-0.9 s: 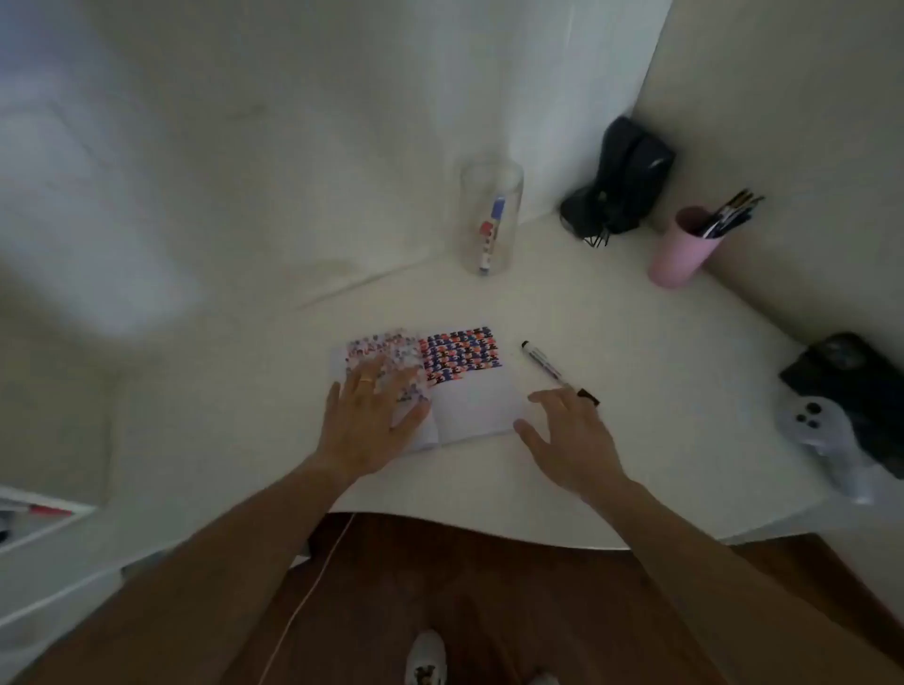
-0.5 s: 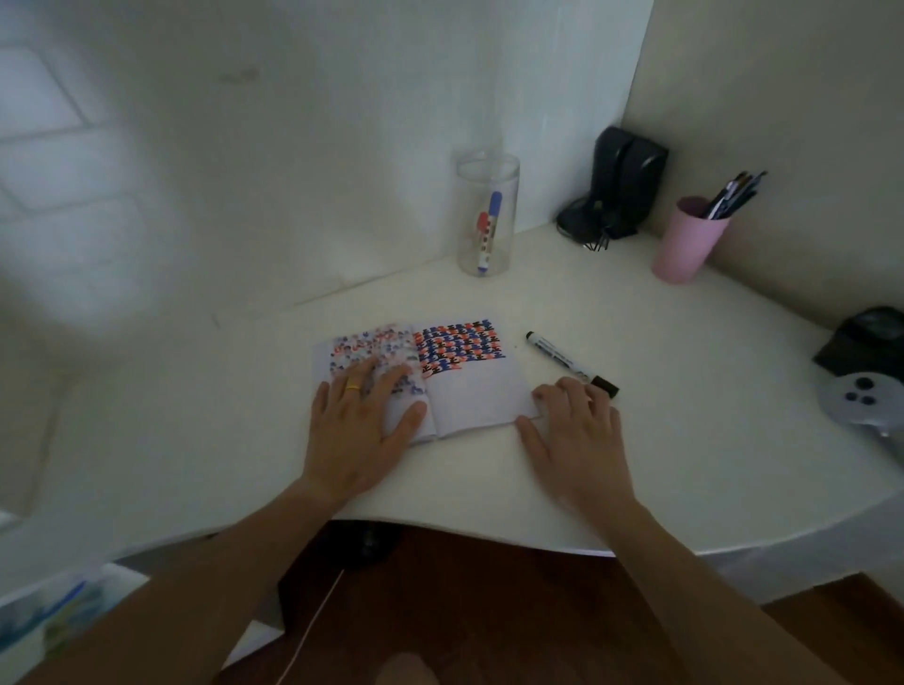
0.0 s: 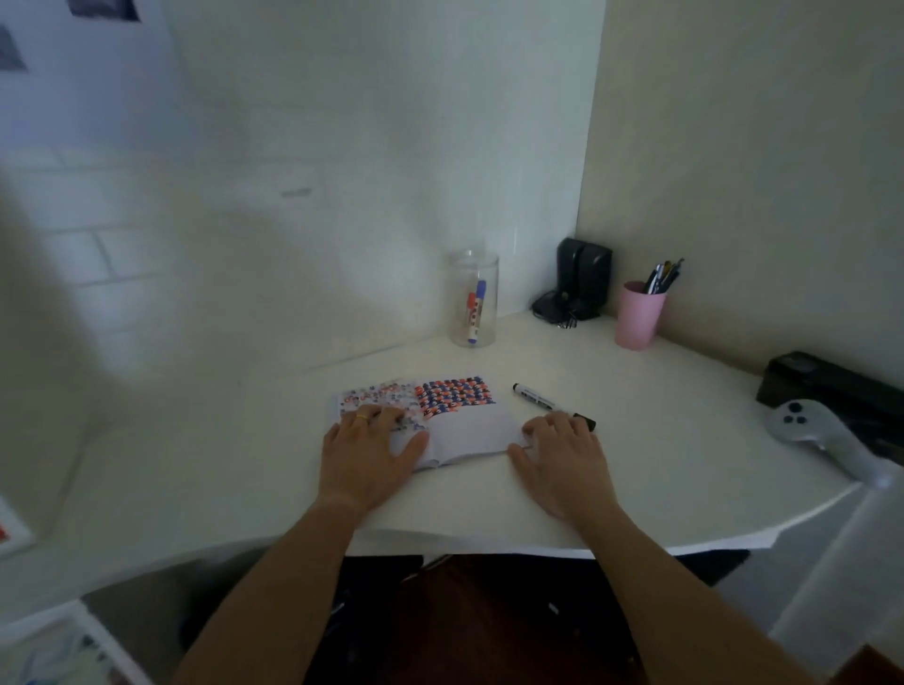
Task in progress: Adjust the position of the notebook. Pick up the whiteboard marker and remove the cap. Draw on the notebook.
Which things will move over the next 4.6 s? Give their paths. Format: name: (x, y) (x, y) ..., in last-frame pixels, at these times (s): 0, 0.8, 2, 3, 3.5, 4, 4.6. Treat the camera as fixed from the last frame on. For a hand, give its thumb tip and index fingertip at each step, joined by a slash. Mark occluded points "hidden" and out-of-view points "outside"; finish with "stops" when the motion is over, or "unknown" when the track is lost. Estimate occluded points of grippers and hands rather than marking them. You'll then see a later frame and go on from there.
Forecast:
black whiteboard marker: (548, 404) (548, 404) (491, 369) (513, 356) (506, 378) stops
black marker cap: (586, 421) hidden (456, 394) (429, 373) (436, 399) stops
left hand: (421, 436)/(398, 420) (423, 417)/(401, 413) (433, 382)/(440, 376) (427, 371)/(437, 381) (442, 397)/(450, 395) stops
right hand: (516, 448)/(533, 443) (545, 410)/(551, 387) (471, 376)/(466, 379) (493, 350)/(483, 359) (470, 395)/(468, 393) (471, 399)/(471, 400) (473, 403)/(472, 402)

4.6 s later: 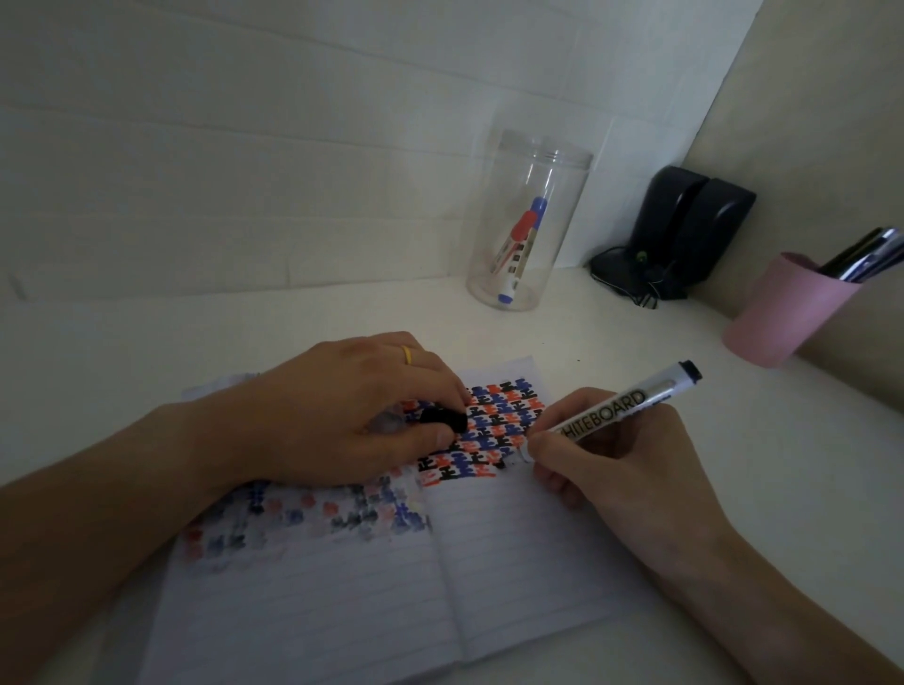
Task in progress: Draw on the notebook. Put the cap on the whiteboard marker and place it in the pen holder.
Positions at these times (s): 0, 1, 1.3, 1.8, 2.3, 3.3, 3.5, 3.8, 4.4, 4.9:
black whiteboard marker: (607, 412) (603, 415) (611, 410) (603, 383) (605, 375) (576, 381) (586, 382) (576, 394) (546, 453) (590, 198)
black marker cap: (444, 419) (444, 419) (443, 419) (445, 420) (437, 365) (462, 361) (486, 370) (472, 382) (503, 360) (636, 127)
left hand: (459, 425)/(475, 410) (459, 425)/(475, 412) (459, 426)/(475, 411) (461, 424)/(476, 411) (456, 379)/(454, 361) (482, 375)/(472, 359) (490, 349)/(490, 373) (463, 335)/(459, 362) (459, 354)/(485, 327) (444, 369)/(451, 390)
right hand: (529, 444)/(530, 445) (527, 448)/(530, 451) (538, 437)/(539, 444) (590, 367)/(552, 351) (611, 371)/(578, 365) (582, 391)/(553, 368) (589, 396)/(559, 369) (581, 407)/(551, 377) (534, 443)/(531, 359) (591, 196)/(645, 122)

